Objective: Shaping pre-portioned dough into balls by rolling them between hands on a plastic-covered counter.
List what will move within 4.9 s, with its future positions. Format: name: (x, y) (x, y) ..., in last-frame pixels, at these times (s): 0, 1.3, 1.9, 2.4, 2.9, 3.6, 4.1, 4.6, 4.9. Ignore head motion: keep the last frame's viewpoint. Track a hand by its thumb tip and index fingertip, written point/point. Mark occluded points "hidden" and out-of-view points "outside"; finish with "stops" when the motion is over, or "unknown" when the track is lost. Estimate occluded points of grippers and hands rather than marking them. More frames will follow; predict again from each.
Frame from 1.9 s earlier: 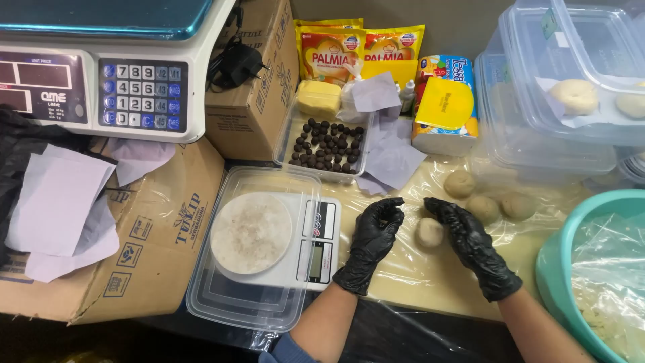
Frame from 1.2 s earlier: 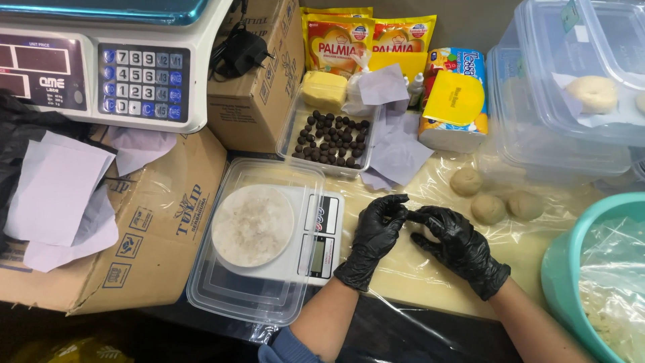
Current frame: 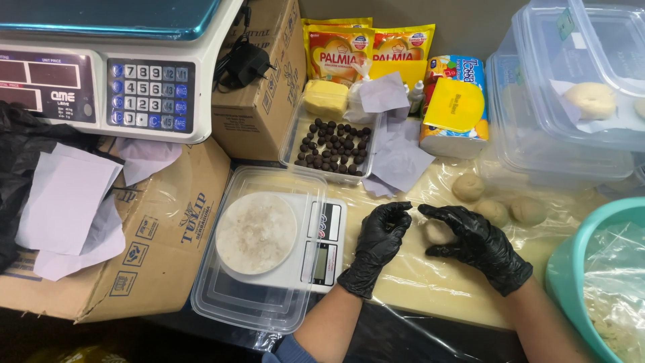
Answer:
left hand: (414, 217)/(412, 204) (414, 215)/(411, 201) (415, 215)/(412, 201) (409, 217)/(408, 204) (415, 215)/(413, 202) (404, 207)/(400, 191) stops
right hand: (423, 254)/(426, 212) (423, 228)/(426, 213) (455, 224)/(450, 198) (451, 251)/(455, 224) (458, 219)/(457, 197) (412, 228)/(407, 231) (413, 241)/(414, 232) (407, 242)/(415, 216) (410, 235)/(416, 218)

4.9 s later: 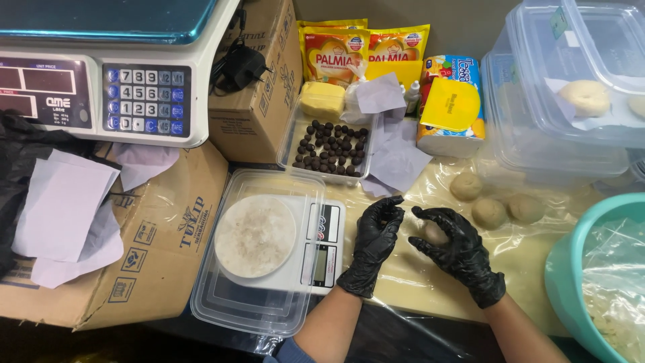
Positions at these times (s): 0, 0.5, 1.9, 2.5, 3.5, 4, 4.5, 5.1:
pale round dough ball: (435, 233) (429, 237) (432, 231) (433, 235) (421, 236) (425, 235) stops
right hand: (409, 234)/(415, 217) (406, 237)/(405, 229) (437, 200)/(424, 189) (427, 217)/(424, 205) (402, 237)/(404, 227) (405, 237)/(409, 223) (405, 233)/(412, 221) (407, 238)/(409, 228)

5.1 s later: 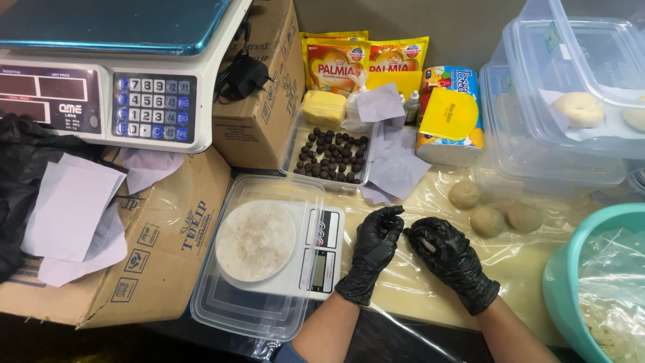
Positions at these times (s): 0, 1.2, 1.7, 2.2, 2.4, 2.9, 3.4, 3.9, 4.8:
right hand: (406, 245)/(409, 235) (404, 245)/(406, 237) (406, 244)/(410, 236) (407, 246)/(409, 235) (405, 248)/(407, 232) (410, 241)/(412, 230) (411, 239)/(411, 229) (446, 205)/(435, 195) (415, 227)/(409, 220)

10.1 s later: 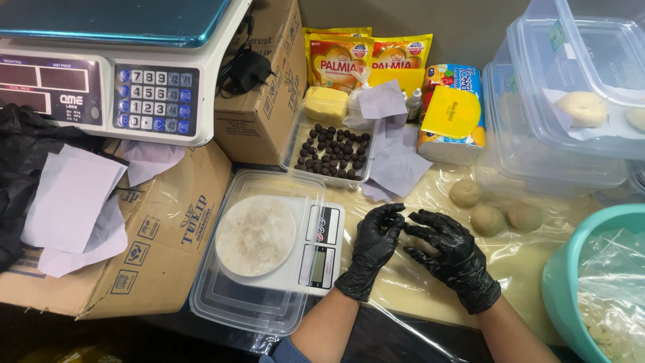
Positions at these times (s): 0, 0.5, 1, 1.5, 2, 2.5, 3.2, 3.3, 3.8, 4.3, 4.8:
right hand: (401, 247)/(403, 233) (406, 248)/(407, 240) (411, 241)/(410, 235) (456, 208)/(437, 194) (438, 211)/(421, 208) (434, 220)/(418, 218) (407, 257)/(402, 244) (406, 258)/(402, 245) (415, 262)/(418, 219) (419, 254)/(419, 215) (431, 240)/(428, 212)

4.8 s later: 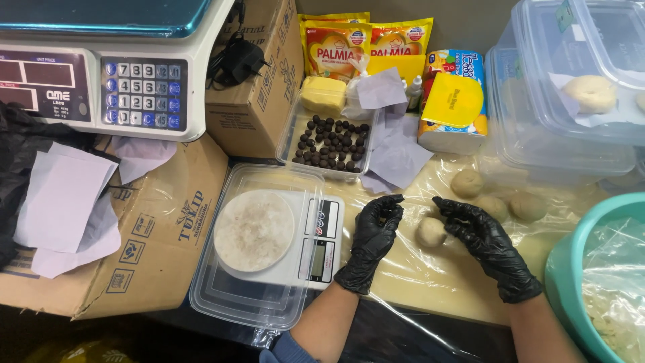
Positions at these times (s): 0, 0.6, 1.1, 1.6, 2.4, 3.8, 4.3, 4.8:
right hand: (430, 234)/(428, 205) (443, 238)/(437, 219) (427, 224)/(416, 206) (428, 223)/(412, 210) (407, 248)/(403, 226) (439, 216)/(412, 207) (408, 235)/(403, 221) (402, 250)/(398, 230)

